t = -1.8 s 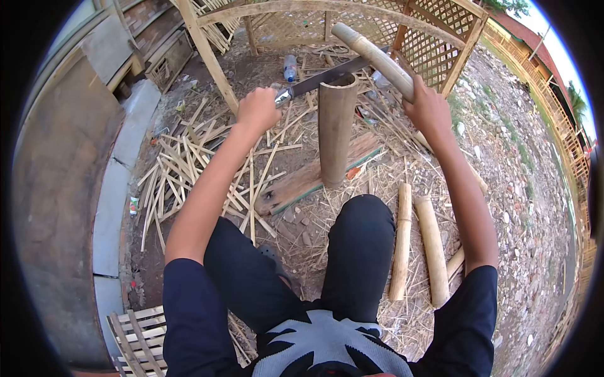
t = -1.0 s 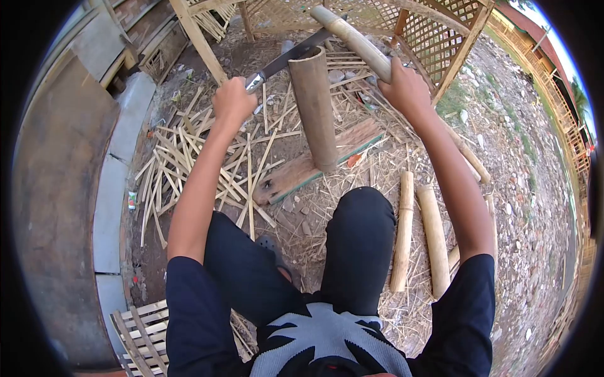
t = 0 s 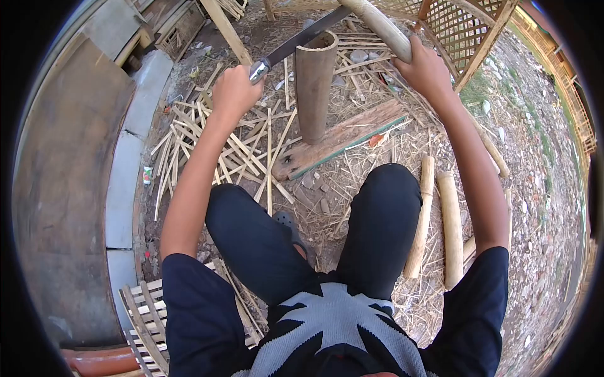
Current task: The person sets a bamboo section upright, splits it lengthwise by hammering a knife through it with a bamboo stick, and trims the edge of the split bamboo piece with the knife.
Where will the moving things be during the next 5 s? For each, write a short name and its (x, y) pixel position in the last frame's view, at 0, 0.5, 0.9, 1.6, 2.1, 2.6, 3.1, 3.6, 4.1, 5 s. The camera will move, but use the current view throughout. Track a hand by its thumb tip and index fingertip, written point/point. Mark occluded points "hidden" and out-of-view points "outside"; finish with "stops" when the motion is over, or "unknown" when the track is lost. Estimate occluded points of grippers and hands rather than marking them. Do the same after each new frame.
long knife with metal bolster: (284, 50) (290, 40) (301, 29) (300, 41) (312, 44) (310, 44) (320, 42) (322, 48) (308, 47) (309, 47)
pale bamboo stick mallet: (381, 25) (396, 24) (406, 22) (406, 31) (405, 31) (400, 35) (422, 14) (396, 36) hidden (524, 21)
thick hollow bamboo section: (314, 89) (319, 86) (324, 86) (329, 87) (336, 91) (335, 91) (334, 90) (334, 92) (326, 91) (323, 90)
left hand: (259, 79)/(251, 80) (270, 67)/(261, 68) (283, 54)/(272, 55) (269, 68)/(263, 65) (276, 71)/(270, 67) (286, 71)/(271, 70) (275, 71)/(273, 66) (282, 74)/(279, 71) (263, 77)/(260, 73) (264, 73)/(264, 69)
right hand: (396, 59)/(411, 49) (406, 58)/(422, 49) (413, 54)/(429, 49) (414, 62)/(430, 53) (411, 63)/(425, 56) (409, 68)/(421, 58) (418, 39)/(430, 39) (409, 83)/(419, 73) outside outside

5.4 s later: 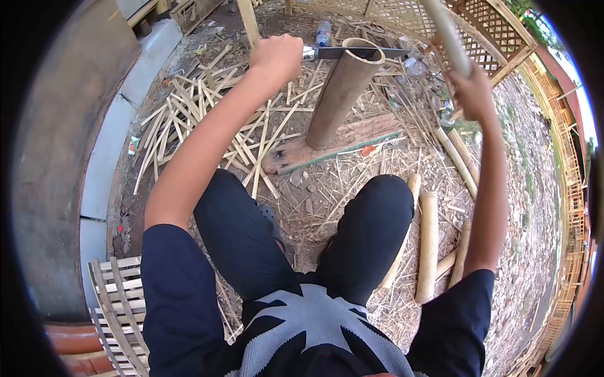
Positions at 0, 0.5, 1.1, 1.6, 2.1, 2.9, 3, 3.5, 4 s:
long knife with metal bolster: (335, 53) (333, 57) (322, 61) (318, 64) (325, 72) (325, 76) (324, 77) (321, 83) (320, 95)
pale bamboo stick mallet: (449, 40) (399, 67) (443, 63) (510, 43) (424, 63) (470, 42) (500, 57) (436, 63) (386, 101)
left hand: (287, 62)/(286, 57) (295, 55)/(294, 49) (279, 71)/(279, 69) (276, 75)/(275, 71) (286, 76)/(284, 73) (286, 82)/(285, 82) (289, 85)/(285, 81) (286, 93)/(283, 91) (290, 101)/(288, 101)
right hand: (447, 73)/(456, 68) (410, 109)/(420, 101) (425, 88)/(434, 87) (496, 35)/(495, 39) (430, 104)/(439, 103) (457, 66)/(461, 70) (488, 50)/(487, 54) (433, 97)/(438, 96) (383, 125)/(392, 121)

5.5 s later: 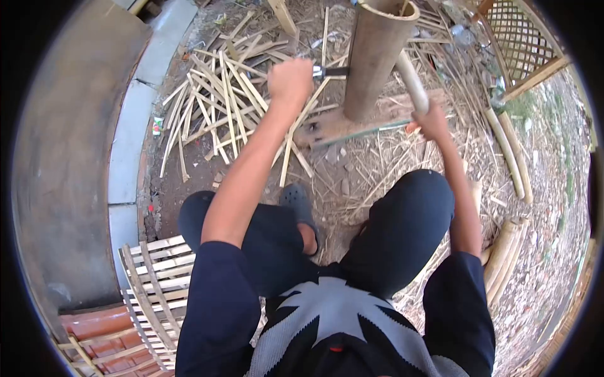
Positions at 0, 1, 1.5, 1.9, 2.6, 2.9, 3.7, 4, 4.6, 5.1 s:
long knife with metal bolster: (338, 71) (329, 79) (338, 79) (347, 82) (343, 76) (339, 81) (342, 83) (333, 83) (338, 85) (342, 83)
pale bamboo stick mallet: (411, 80) (496, 56) (425, 79) (415, 88) (542, 60) (418, 83) (415, 89) (537, 57) (472, 46) (402, 104)
thick hollow bamboo section: (375, 58) (361, 73) (374, 70) (385, 67) (377, 65) (380, 60) (388, 62) (366, 64) (380, 58) (388, 54)
left hand: (299, 77)/(296, 75) (292, 90)/(290, 87) (305, 88)/(300, 85) (322, 99)/(315, 97) (313, 92)/(309, 89) (307, 93)/(304, 91) (309, 94)/(305, 91) (303, 98)/(299, 94) (304, 91)/(304, 91) (313, 81)/(311, 80)
right hand: (413, 109)/(422, 101) (468, 72)/(473, 75) (427, 107)/(437, 104) (407, 109)/(419, 105) (529, 42)/(529, 42) (416, 119)/(426, 114) (416, 118)/(425, 112) (518, 61)/(518, 63) (465, 85)/(475, 88) (401, 133)/(411, 121)

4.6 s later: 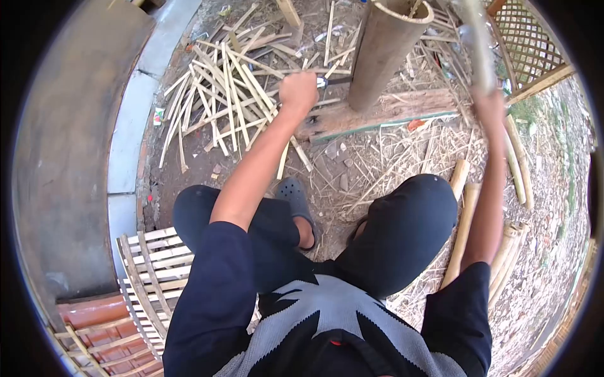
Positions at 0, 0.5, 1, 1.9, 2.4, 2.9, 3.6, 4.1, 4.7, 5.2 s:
long knife with metal bolster: (340, 80) (344, 78) (330, 78) (354, 76) (350, 74) (348, 78) (353, 66) (352, 68) (322, 67) (353, 67)
pale bamboo stick mallet: (478, 47) (405, 102) (553, 99) (443, 79) (519, 77) (414, 107) (505, 24) (354, 18) (386, 33) (383, 42)
thick hollow bamboo section: (383, 55) (392, 51) (357, 57) (400, 51) (394, 47) (392, 49) (387, 38) (387, 38) (380, 27) (388, 28)
left hand: (304, 85)/(305, 85) (313, 76)/(312, 75) (297, 86)/(296, 86) (325, 75)/(325, 73) (323, 78)/(323, 74) (317, 84)/(315, 79) (334, 65)/(333, 63) (332, 69)/(333, 67) (340, 57)/(340, 58) (336, 69)/(338, 70)
right hand: (470, 86)/(480, 90) (402, 131)/(413, 120) (532, 75)/(537, 76) (437, 109)/(444, 111) (472, 94)/(476, 97) (410, 139)/(415, 143) (467, 54)/(491, 47) (400, 75)/(414, 58) (432, 70)/(439, 51) (428, 79)/(436, 61)

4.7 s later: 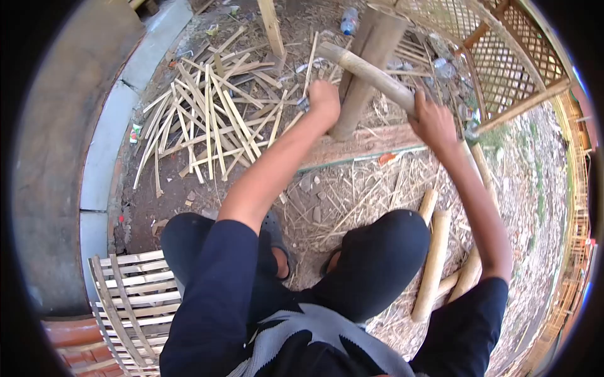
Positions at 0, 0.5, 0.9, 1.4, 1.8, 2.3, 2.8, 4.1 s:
long knife with metal bolster: (306, 104) (336, 106) (328, 102) (331, 109) (329, 117) (332, 121) (325, 125) (330, 141)
pale bamboo stick mallet: (372, 75) (367, 83) (362, 78) (352, 109) (355, 118) (379, 88) (372, 92) (369, 80)
thick hollow bamboo section: (366, 68) (373, 69) (365, 64) (371, 70) (376, 74) (388, 75) (368, 68) (400, 96)
left hand: (324, 95)/(324, 95) (320, 106)/(321, 107) (322, 110)/(313, 104) (322, 97)/(311, 113) (322, 101)/(311, 113) (322, 107)/(311, 121) (316, 114)/(304, 129) (333, 154)/(318, 151)
right hand: (411, 112)/(419, 95) (406, 120)/(416, 104) (392, 117)/(404, 102) (372, 150)/(384, 143) (375, 158)/(385, 149) (385, 148)/(392, 136) (372, 156)/(380, 143) (384, 133)/(389, 124)

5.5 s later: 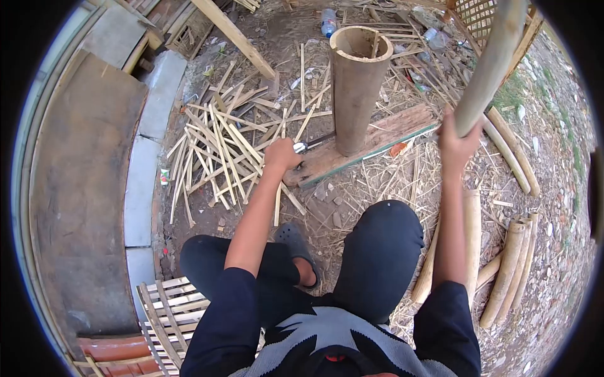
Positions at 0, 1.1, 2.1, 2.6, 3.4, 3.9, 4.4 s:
long knife with metal bolster: (319, 140) (321, 139) (326, 133) (326, 131) (338, 148) (361, 135) (321, 142)
pale bamboo stick mallet: (490, 68) (411, 77) (389, 135) (473, 80) (408, 154) (394, 150) (483, 123)
thick hollow bamboo section: (357, 91) (360, 85) (376, 83) (361, 84) (386, 109) (339, 116) (289, 141)
left hand: (299, 158)/(289, 152) (298, 153)/(292, 148) (305, 145)/(302, 143) (300, 146)/(296, 139) (308, 153)/(304, 147) (310, 151)/(305, 146) (313, 160)/(310, 162)
right hand: (444, 110)/(453, 111) (416, 125)/(424, 118) (388, 156)/(396, 150) (432, 115)/(439, 115) (404, 157)/(412, 149) (395, 170)/(404, 160) (455, 157)/(458, 159)

